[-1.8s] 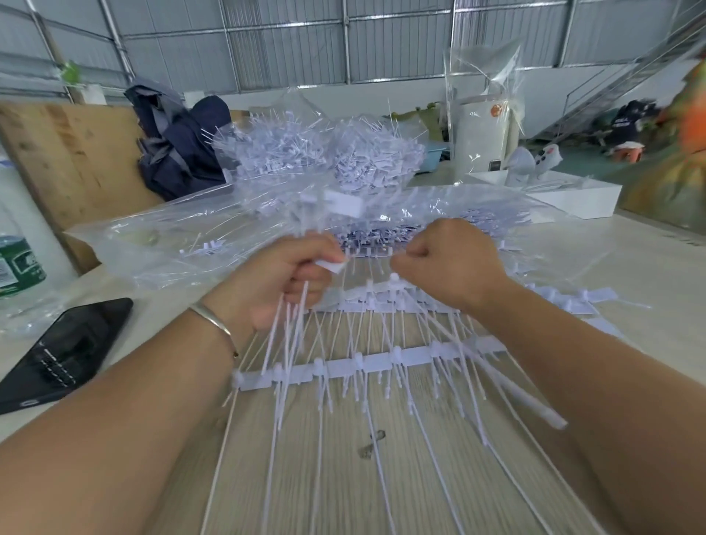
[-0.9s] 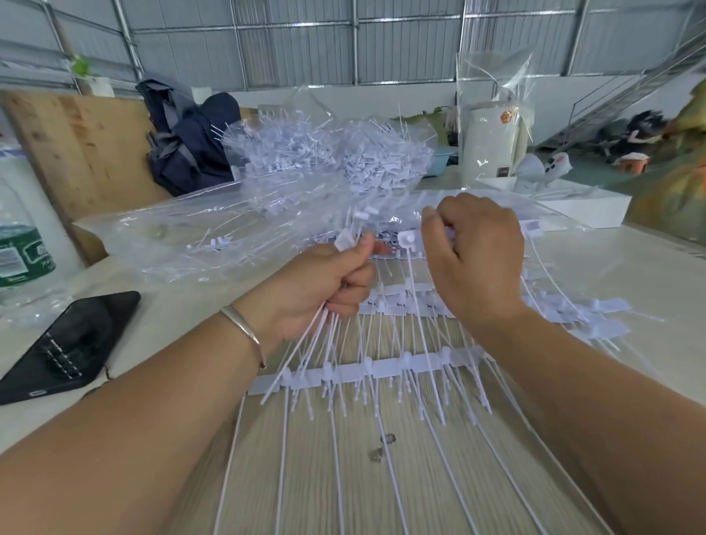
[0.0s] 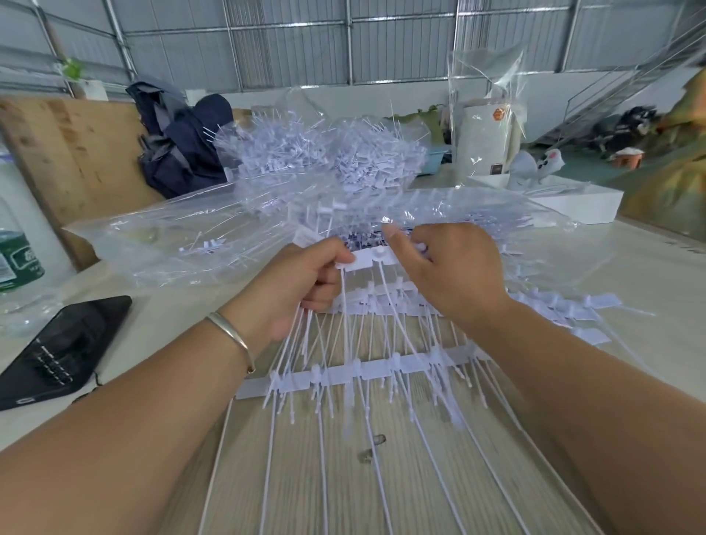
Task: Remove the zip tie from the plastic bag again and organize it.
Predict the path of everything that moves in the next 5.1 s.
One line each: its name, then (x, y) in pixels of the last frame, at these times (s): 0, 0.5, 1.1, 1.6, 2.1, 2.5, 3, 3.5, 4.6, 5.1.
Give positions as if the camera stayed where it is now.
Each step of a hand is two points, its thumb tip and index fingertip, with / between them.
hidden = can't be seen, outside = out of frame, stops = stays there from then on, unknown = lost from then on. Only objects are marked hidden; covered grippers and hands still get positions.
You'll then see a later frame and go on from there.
bunch of white zip ties: (312, 248) (324, 251) (344, 254) (329, 246) (359, 273) (336, 261) (335, 258) (339, 257) (322, 239) (333, 244)
strip of white zip ties: (397, 254) (397, 253) (403, 259) (387, 263) (390, 309) (390, 267) (382, 290) (388, 275) (395, 250) (397, 269)
left hand: (346, 260)/(319, 258) (363, 257)/(362, 272) (390, 258)/(390, 282) (365, 261)/(348, 273) (360, 305)/(342, 310) (367, 291)/(357, 272) (363, 251)/(351, 302) (383, 280)/(349, 286) (378, 255)/(363, 262) (381, 270)/(351, 283)
right hand: (387, 223)/(432, 264) (404, 223)/(440, 265) (392, 225)/(399, 286) (398, 232)/(433, 266) (381, 276)/(426, 299) (394, 233)/(430, 275) (394, 259)/(416, 290) (368, 253)/(392, 280) (417, 219)/(446, 257) (402, 245)/(438, 267)

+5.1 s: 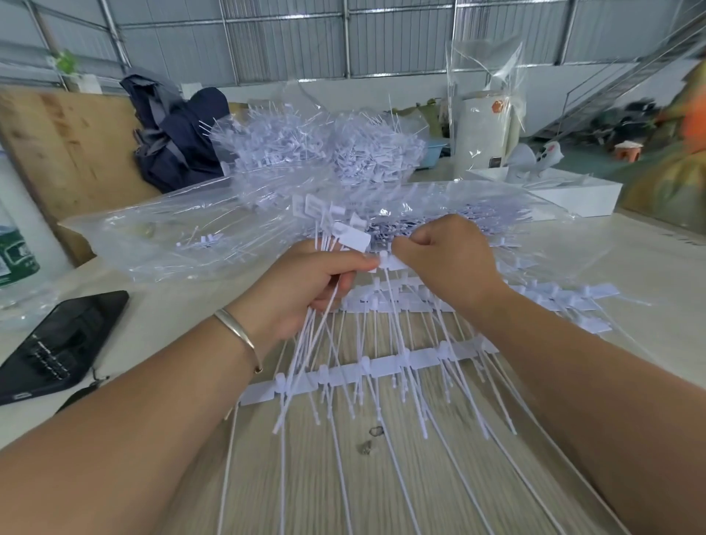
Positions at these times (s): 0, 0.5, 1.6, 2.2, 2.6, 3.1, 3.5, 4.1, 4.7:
bunch of white zip ties: (331, 237) (363, 254) (348, 244) (331, 230) (362, 232) (339, 234) (364, 252) (335, 239) (349, 237)
strip of white zip ties: (395, 261) (396, 292) (389, 273) (391, 252) (409, 250) (392, 252) (401, 296) (402, 270) (388, 265)
left hand: (380, 263)/(348, 276) (380, 291)/(376, 290) (396, 269)/(358, 273) (374, 251)/(331, 259) (404, 253)/(397, 270) (379, 245)/(377, 255) (392, 290)/(384, 290) (366, 255)/(358, 264) (393, 273)/(360, 277)
right hand: (400, 237)/(437, 259) (394, 263)/(426, 276) (395, 227)/(416, 268) (396, 219)/(430, 260) (396, 223)/(412, 254) (401, 212)/(434, 257) (390, 264)/(428, 282) (408, 240)/(425, 266) (389, 225)/(408, 260)

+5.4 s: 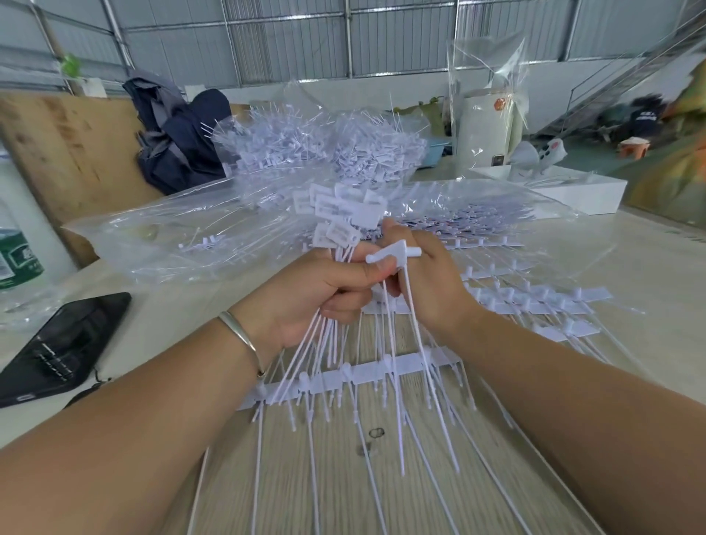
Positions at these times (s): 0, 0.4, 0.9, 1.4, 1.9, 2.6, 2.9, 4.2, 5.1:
bunch of white zip ties: (342, 232) (332, 230) (330, 231) (323, 225) (336, 225) (360, 221) (386, 208) (326, 235) (232, 121)
strip of white zip ties: (397, 254) (392, 251) (390, 240) (386, 235) (392, 256) (411, 245) (440, 239) (403, 202) hidden
left hand: (397, 264)/(393, 284) (386, 259)/(369, 270) (371, 249)/(369, 267) (366, 242)/(361, 259) (375, 266)/(367, 278) (393, 224)/(354, 264) (389, 221)/(373, 244) (360, 227)/(389, 260) (276, 142)/(282, 160)
right hand: (378, 218)/(382, 269) (394, 213)/(409, 269) (403, 208)/(384, 253) (417, 183)/(392, 258) (386, 242)/(434, 265) (399, 235)/(429, 258) (420, 202)/(455, 226) (389, 221)/(376, 223) (338, 276)/(329, 285)

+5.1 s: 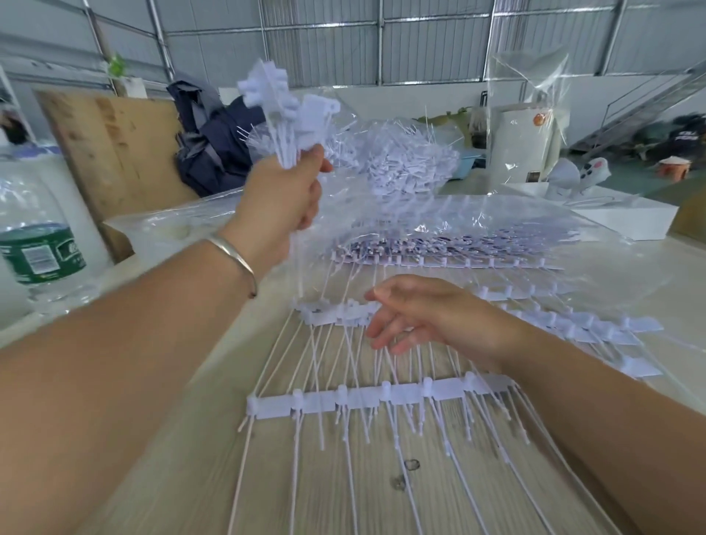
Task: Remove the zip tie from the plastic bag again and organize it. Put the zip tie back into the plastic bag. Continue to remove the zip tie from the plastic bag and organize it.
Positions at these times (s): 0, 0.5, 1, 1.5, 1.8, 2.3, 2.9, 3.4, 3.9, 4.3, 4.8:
bunch of white zip ties: (285, 132) (238, 242) stops
strip of white zip ties: (370, 314) (370, 314) (370, 314) (417, 305) (427, 294) (431, 258) (436, 252) (420, 266) stops
left hand: (321, 153)/(325, 171) (227, 248)/(220, 250) (276, 207)/(277, 209) (377, 278)/(397, 291) (374, 297)/(384, 277) (381, 278)/(376, 280) (385, 267)/(356, 285) (369, 257)/(366, 268) (384, 261)/(376, 269) (409, 285)/(404, 283) (375, 266)/(358, 264)
right hand: (378, 294)/(363, 300) (375, 297)/(362, 320) (372, 307)/(366, 318) (433, 314)/(412, 296) (434, 303)/(415, 266) (448, 261)/(429, 245) (477, 248)/(468, 249) (433, 255)/(410, 252) (413, 263)/(438, 290) (405, 279)/(427, 299) (415, 258)/(414, 259)

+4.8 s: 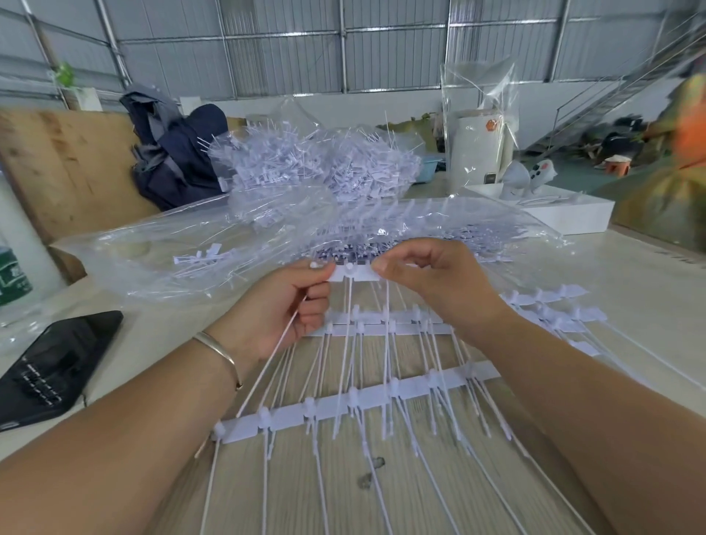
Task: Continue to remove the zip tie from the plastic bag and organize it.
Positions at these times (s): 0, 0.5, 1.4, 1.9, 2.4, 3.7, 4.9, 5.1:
strip of white zip ties: (381, 272) (385, 299) (392, 281) (389, 265) (383, 258) (400, 277) (398, 266) (402, 268)
small bunch of white zip ties: hidden (334, 292) (314, 270) (310, 265) (326, 267) (309, 280) (320, 269) (313, 269)
left hand: (337, 272)/(320, 271) (347, 299)/(339, 309) (363, 275)/(360, 296) (349, 273)/(348, 285) (369, 280)/(375, 287) (362, 285)/(358, 284) (358, 268)/(359, 282) (353, 273)/(334, 280)
right hand: (374, 262)/(374, 263) (380, 291)/(377, 288) (387, 270)/(393, 278) (382, 254)/(413, 277) (367, 259)/(372, 281) (366, 272)/(380, 269) (375, 253)/(394, 272) (379, 248)/(402, 266)

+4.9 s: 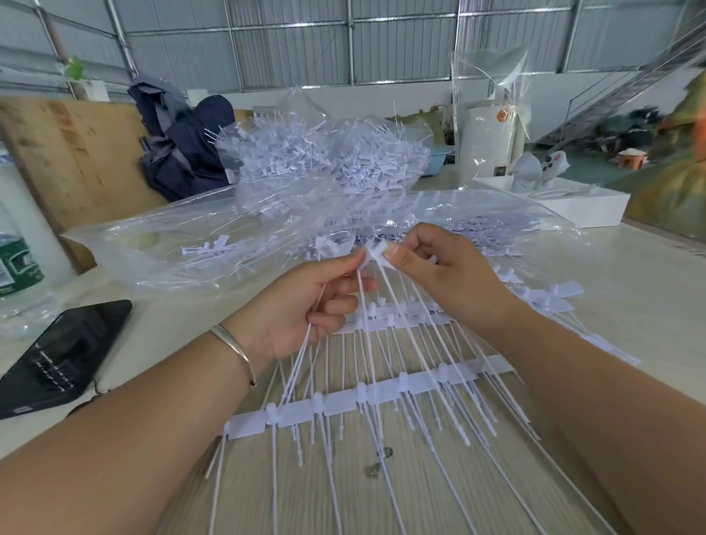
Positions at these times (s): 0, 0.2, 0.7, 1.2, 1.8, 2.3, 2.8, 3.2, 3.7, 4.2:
strip of white zip ties: (408, 256) (412, 258) (418, 268) (419, 269) (415, 256) (407, 264) (418, 261) (414, 276) stops
small bunch of white zip ties: (328, 259) (321, 260) (321, 256) (333, 266) (325, 257) (345, 257) (330, 260) (333, 256) (334, 275) (319, 259)
left hand: (367, 258)/(367, 273) (362, 263)/(342, 271) (350, 233)/(349, 276) (389, 283)/(347, 288) (356, 258)/(323, 272) (372, 274)/(349, 287) (370, 267)/(361, 282) (370, 280)/(357, 279) (358, 314)/(345, 307) (349, 248)/(338, 279)
right hand: (384, 243)/(402, 263) (388, 239)/(411, 257) (379, 253)/(409, 269) (377, 258)/(403, 269) (392, 246)/(423, 266) (379, 261)/(389, 279) (384, 254)/(420, 261) (375, 277)/(405, 277) (393, 260)/(423, 267) (391, 274)/(403, 278)

